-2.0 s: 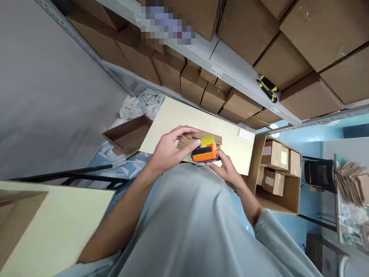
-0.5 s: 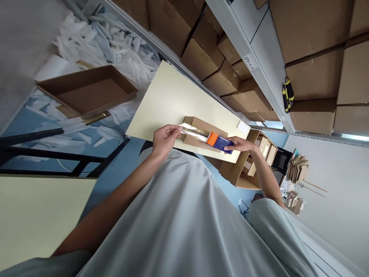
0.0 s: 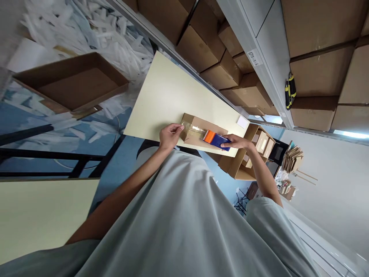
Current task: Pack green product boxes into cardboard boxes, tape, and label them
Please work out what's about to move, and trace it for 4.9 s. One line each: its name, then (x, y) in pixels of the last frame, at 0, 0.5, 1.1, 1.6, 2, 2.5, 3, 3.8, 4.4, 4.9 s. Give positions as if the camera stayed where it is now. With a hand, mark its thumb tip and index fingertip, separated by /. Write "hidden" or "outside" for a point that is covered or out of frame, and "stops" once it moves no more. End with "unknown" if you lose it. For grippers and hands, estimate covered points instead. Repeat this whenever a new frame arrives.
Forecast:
orange and blue tape dispenser: (217, 140) (221, 143) (239, 148) (236, 146) (222, 142) (247, 119) (281, 52) hidden hidden (279, 61)
small cardboard box: (202, 132) (206, 135) (209, 136) (213, 137) (208, 137) (207, 135) (207, 135) (208, 137) (199, 134) (206, 136)
left hand: (184, 126)/(182, 128) (205, 150)/(200, 121) (217, 148)/(196, 121) (218, 149)/(202, 121) (212, 149)/(194, 120) (234, 140)/(246, 121) (260, 94)/(280, 76) (199, 134)/(185, 122) (193, 128)/(184, 125) (190, 128)/(185, 124)
right hand: (220, 150)/(221, 146) (224, 151)/(224, 149) (241, 153)/(241, 150) (236, 152)/(238, 151) (224, 147)/(224, 148) (247, 126)/(247, 124) (279, 69)/(280, 62) (225, 139)/(224, 133) unknown

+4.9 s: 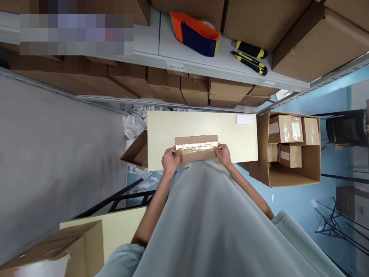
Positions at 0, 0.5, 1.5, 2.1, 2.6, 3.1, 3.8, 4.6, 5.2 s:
orange and blue tape dispenser: (196, 35) (196, 35) (196, 35) (192, 32) (203, 102) (216, 138) (232, 153) (242, 148) (240, 142)
small cardboard box: (197, 148) (202, 138) (201, 139) (197, 138) stops
left hand: (178, 148)/(177, 146) (191, 152)/(188, 147) (188, 138)/(180, 130) (187, 89)/(182, 71) (186, 130)/(188, 122) (207, 150)/(209, 146) (224, 151)/(222, 149) (205, 155)/(205, 157) (206, 144)/(203, 145)
right hand: (215, 146)/(215, 145) (215, 149)/(219, 146) (216, 132)/(221, 126) (201, 52)/(201, 37) (195, 111)/(202, 106) (213, 144)/(209, 142) (235, 159)/(237, 158) (244, 153)/(248, 150) (241, 147)/(243, 144)

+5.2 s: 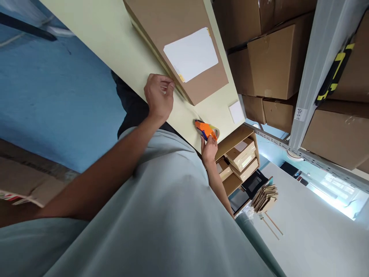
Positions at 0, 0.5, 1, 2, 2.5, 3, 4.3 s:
orange and blue tape dispenser: (206, 131) (202, 135) (176, 122) (188, 121) (176, 129) (199, 134) (210, 133)
small cardboard box: (182, 46) (192, 50) (199, 50) (200, 84) (199, 93) (202, 111) (196, 104)
left hand: (175, 83)/(169, 79) (196, 86)/(186, 82) (184, 69)/(173, 55) (209, 85)/(214, 50) (218, 100)/(217, 79) (209, 120)/(211, 104) (207, 118)/(214, 104)
right hand: (202, 137)/(206, 136) (199, 141)/(202, 141) (176, 133)/(179, 131) (197, 137)/(193, 130) (185, 144)/(182, 135) (202, 147)/(202, 141) (213, 146)/(211, 143)

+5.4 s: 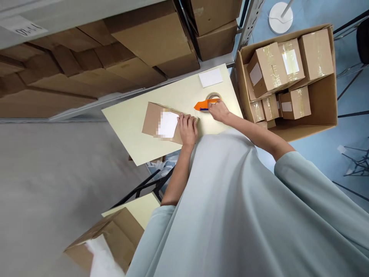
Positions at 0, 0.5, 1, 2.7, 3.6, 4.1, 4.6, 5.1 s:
small cardboard box: (167, 123) (166, 126) (163, 127) (169, 125) (179, 128) (184, 129) (188, 121) (187, 120)
left hand: (194, 122)/(195, 119) (191, 120)/(194, 118) (187, 123)/(192, 117) (183, 137)/(179, 138) (193, 136)/(199, 139) (147, 125)/(162, 128) (180, 125)/(172, 130) (164, 139)/(177, 132)
right hand: (214, 111)/(212, 107) (202, 117)/(200, 116) (193, 106)/(197, 110) (192, 123)/(198, 116) unknown

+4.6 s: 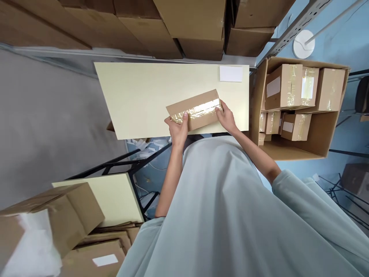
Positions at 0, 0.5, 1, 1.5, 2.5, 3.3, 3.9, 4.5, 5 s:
small cardboard box: (195, 111) (195, 110) (195, 106) (194, 102) stops
white adhesive label: (231, 74) (231, 74) (231, 74) (231, 74) (231, 74) (230, 72) (214, 63) (211, 66) (199, 68)
left hand: (186, 113)/(175, 115) (165, 121)/(178, 119) (184, 118)/(174, 110) (202, 97)/(186, 80) (224, 84)/(214, 61) (223, 80)/(221, 65) (214, 66)/(212, 63) (211, 72)/(206, 67) (199, 74)/(191, 68)
right hand: (210, 106)/(216, 97) (221, 105)/(220, 98) (218, 112)/(218, 103) (229, 85)/(228, 80) (238, 81)/(238, 82) (240, 78)/(238, 81) (222, 71)/(220, 65) (219, 79)/(218, 67) (221, 77)/(222, 67)

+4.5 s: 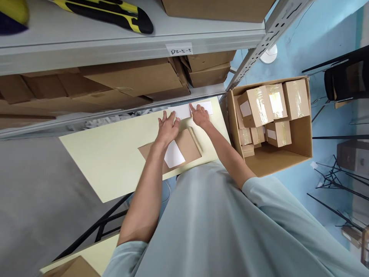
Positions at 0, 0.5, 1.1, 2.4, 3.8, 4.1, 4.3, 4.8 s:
white adhesive label: (180, 112) (165, 130) (176, 181) (143, 212) outside outside (34, 240) (152, 173)
left hand: (181, 119)/(176, 111) (166, 139)/(159, 128) (166, 205)/(172, 189) (158, 211)/(165, 206) unknown
right hand: (193, 116)/(189, 103) (194, 116)/(192, 105) (176, 182)/(186, 175) (153, 220)/(164, 204) outside/(71, 266) (56, 264)/(92, 246) (87, 234)/(112, 220) (166, 192)/(171, 190)

